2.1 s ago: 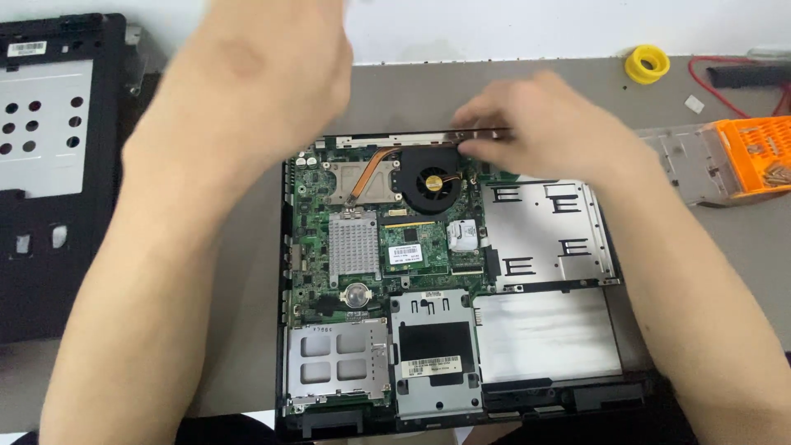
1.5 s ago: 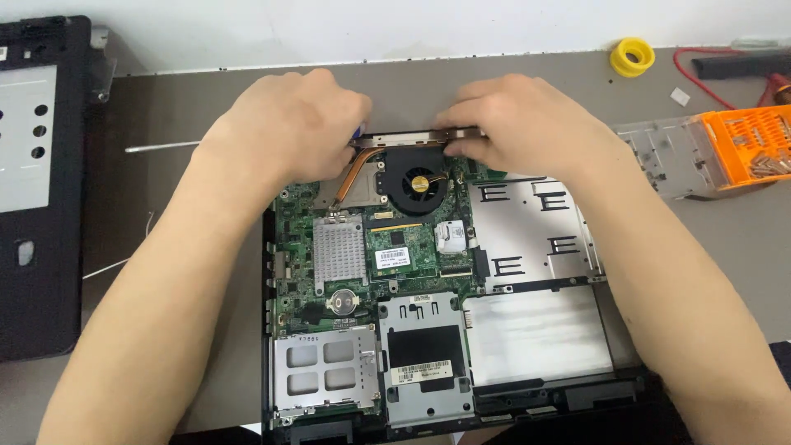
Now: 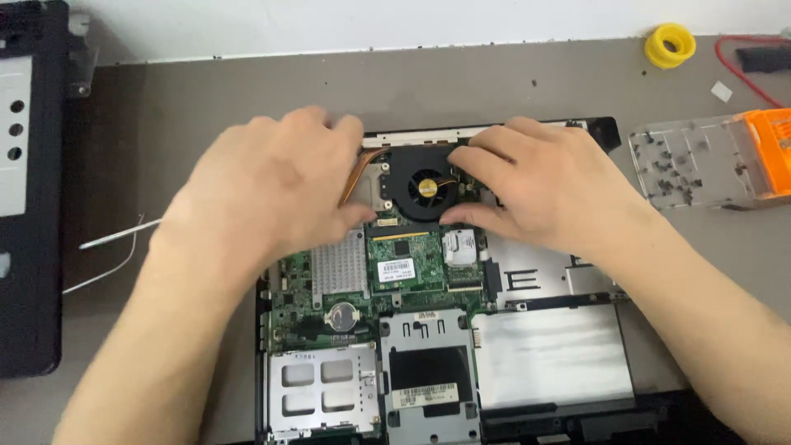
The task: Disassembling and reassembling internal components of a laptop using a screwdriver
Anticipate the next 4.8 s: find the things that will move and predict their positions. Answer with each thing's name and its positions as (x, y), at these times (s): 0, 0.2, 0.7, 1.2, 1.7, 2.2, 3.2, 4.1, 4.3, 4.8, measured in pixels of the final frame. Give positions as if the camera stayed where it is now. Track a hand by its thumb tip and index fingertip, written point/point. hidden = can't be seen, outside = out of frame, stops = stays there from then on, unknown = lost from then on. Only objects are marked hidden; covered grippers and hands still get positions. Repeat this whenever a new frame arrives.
blue and grey screwdriver: (138, 229) (155, 212) (188, 175) (204, 181) (205, 168) (369, 175) (373, 160) (302, 166) stops
left hand: (368, 218)/(328, 164) (365, 217)/(337, 167) (370, 214)/(336, 170) (375, 213)/(352, 163) (372, 208)/(353, 162) (369, 214)/(350, 161) (372, 217)/(352, 149) (275, 216)/(279, 192) (286, 226)/(285, 190) (296, 225)/(278, 194)
right hand: (445, 215)/(462, 160) (438, 211)/(446, 181) (461, 176)/(468, 160) (480, 190)/(483, 165) (483, 193)/(493, 173) (487, 198)/(507, 172) (471, 189)/(492, 168) (444, 215)/(458, 184) (439, 212)/(451, 190) (451, 192)/(453, 194)

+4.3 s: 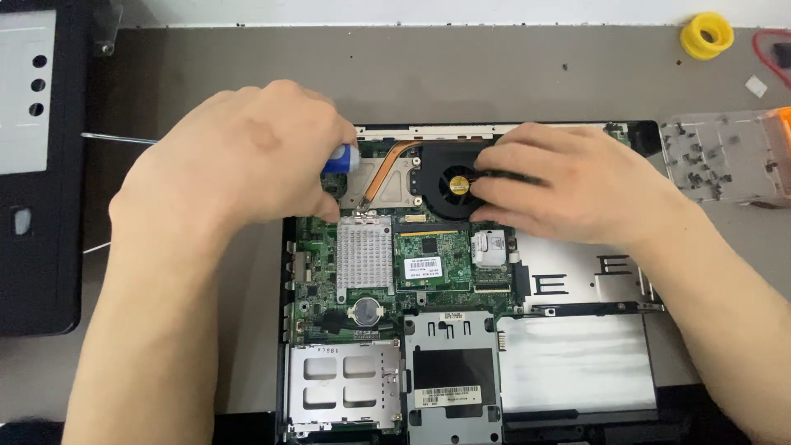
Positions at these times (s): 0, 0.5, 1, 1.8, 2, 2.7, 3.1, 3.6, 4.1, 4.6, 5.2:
blue and grey screwdriver: (336, 159) (339, 155) (351, 158) (326, 159) (276, 144) (302, 218) (253, 352) (276, 369) (296, 363) (286, 332) (268, 378)
left hand: (313, 217)/(313, 180) (324, 217)/(306, 184) (335, 223)/(320, 176) (331, 213)/(338, 171) (285, 164)/(335, 124) (355, 228)/(321, 147) (317, 359)/(279, 337) (344, 384)/(314, 364) (349, 370)/(329, 364) (332, 368)/(311, 289) (286, 374)/(341, 330)
right hand: (471, 211)/(485, 189) (484, 190)/(487, 193) (476, 212)/(469, 192) (478, 212)/(477, 195) (479, 216)/(475, 199) (477, 223)/(479, 195) (484, 229)/(477, 193) (331, 355)/(362, 316) (335, 336)/(390, 324) (305, 369)/(319, 303) (311, 352)/(303, 331)

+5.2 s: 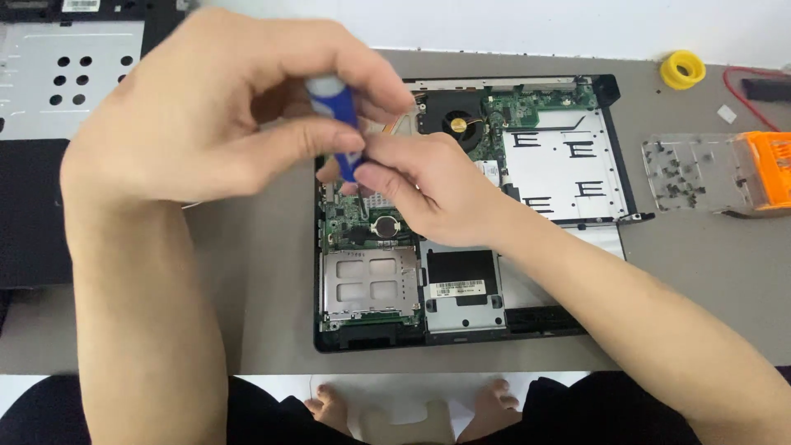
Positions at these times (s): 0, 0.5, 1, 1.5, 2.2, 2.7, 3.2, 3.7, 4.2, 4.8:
blue and grey screwdriver: (345, 138) (346, 122) (364, 144) (359, 143) (354, 145) (340, 146) (341, 138) (346, 122) (347, 129) (353, 127)
left hand: (356, 135)/(391, 100) (347, 125)/(417, 49) (367, 116)/(421, 34) (351, 120)/(420, 42) (361, 144)/(396, 70) (362, 165)/(396, 111) (359, 186)/(374, 128) (363, 179)/(391, 119) (362, 165)/(380, 79) (375, 128)/(400, 50)
right hand: (360, 173)/(348, 180) (364, 169)/(339, 143) (372, 174)/(344, 167) (373, 169)/(345, 161) (367, 176)/(343, 151) (362, 182)/(345, 159) outside outside (492, 174)/(454, 48) (356, 175)/(378, 169)

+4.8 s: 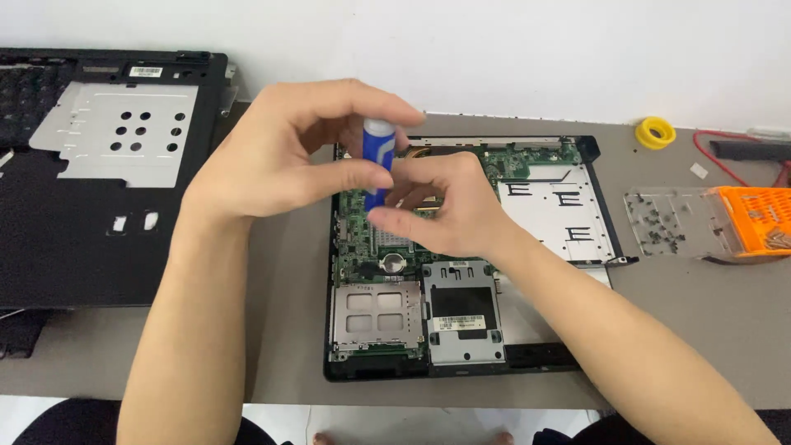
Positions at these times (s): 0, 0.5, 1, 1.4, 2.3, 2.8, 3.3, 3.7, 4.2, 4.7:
blue and grey screwdriver: (376, 176) (369, 183) (365, 179) (345, 157) (340, 129) (337, 131) (341, 133) (339, 135) (344, 137) (347, 138)
left hand: (393, 177)/(414, 121) (384, 203)/(405, 147) (375, 180)/(407, 123) (343, 152)/(360, 74) (315, 119)/(312, 42) (315, 124)/(316, 48) (318, 126)/(319, 53) (318, 128)/(321, 55) (326, 129)/(328, 59) (328, 128)/(333, 61)
right hand: (373, 214)/(391, 209) (370, 230)/(371, 219) (382, 219)/(366, 204) (381, 264)/(372, 241) (682, 245)/(667, 242) (669, 230)/(660, 232) (680, 247)/(676, 248) (677, 246)/(673, 242) (683, 244)/(668, 253) (689, 249)/(676, 243)

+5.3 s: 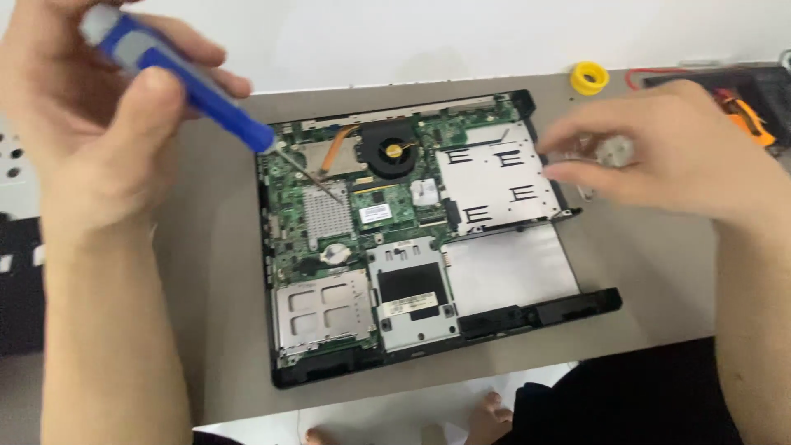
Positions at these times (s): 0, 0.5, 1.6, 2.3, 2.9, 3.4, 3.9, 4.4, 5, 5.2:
blue and grey screwdriver: (216, 105) (277, 103) (305, 108) (298, 104) (300, 104) (308, 101) (310, 101) (310, 104) (317, 109) (308, 109)
left hand: (174, 80)/outside (281, 86)/(266, 24) (306, 98)/(315, 28) (360, 101)/(288, 63) (341, 90)/(329, 17) (335, 90)/(335, 14) (342, 100)/(328, 28) (341, 108)/(333, 44) (312, 104)/(323, 24) (354, 117)/(325, 47)
right hand: (548, 176)/(548, 156) (352, 247)/(343, 163) (343, 235)/(339, 161) (323, 143)/(328, 124) (338, 153)/(323, 139) (336, 147)/(323, 132) (334, 148)/(332, 138) (338, 145)/(329, 144) (337, 138)/(323, 146) (319, 161)/(328, 130)

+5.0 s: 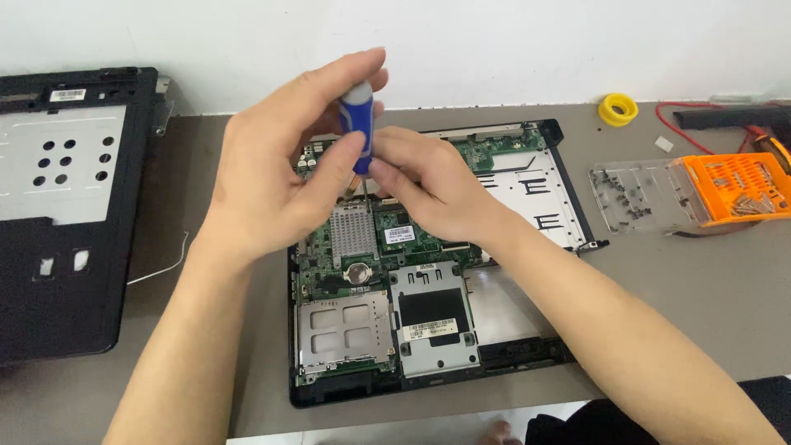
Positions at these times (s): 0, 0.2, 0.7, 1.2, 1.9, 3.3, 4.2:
blue and grey screwdriver: (361, 141) (351, 140) (300, 101) (251, 88) (284, 102) (191, 90) (311, 126)
silver finned heatsink: (352, 232) (352, 232) (352, 232) (352, 232) (352, 232) (346, 217) (633, 194)
left hand: (356, 136)/(375, 64) (394, 148)/(373, 84) (315, 103)/(260, 18) (242, 70)/outside (286, 89)/(227, 2) (182, 46)/outside (290, 163)/(309, 101)
right hand: (373, 165)/(358, 172) (352, 185)/(363, 156) (380, 208)/(354, 166) (524, 188)/(523, 191) (674, 230)/(659, 239) (360, 231)/(338, 225) (637, 225)/(614, 184)

